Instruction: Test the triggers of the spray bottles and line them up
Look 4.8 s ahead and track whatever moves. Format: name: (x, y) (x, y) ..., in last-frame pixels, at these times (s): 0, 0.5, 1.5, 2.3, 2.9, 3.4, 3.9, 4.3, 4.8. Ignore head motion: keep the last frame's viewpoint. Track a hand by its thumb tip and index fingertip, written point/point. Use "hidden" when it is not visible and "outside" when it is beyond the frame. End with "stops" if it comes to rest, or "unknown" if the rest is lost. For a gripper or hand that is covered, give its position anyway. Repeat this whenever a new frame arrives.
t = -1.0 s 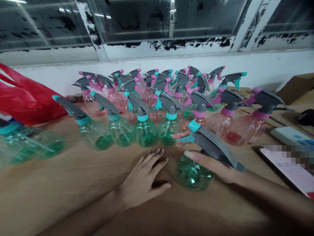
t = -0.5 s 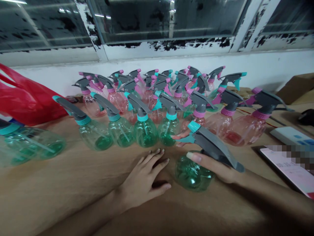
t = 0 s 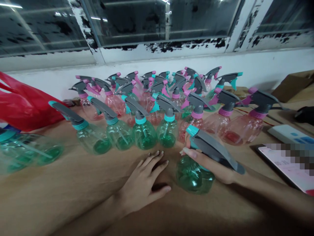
right hand: (184, 150)/(184, 154) (185, 157)/(179, 141) (185, 160)/(178, 143) (186, 160)/(179, 144) (187, 164)/(179, 148) stops

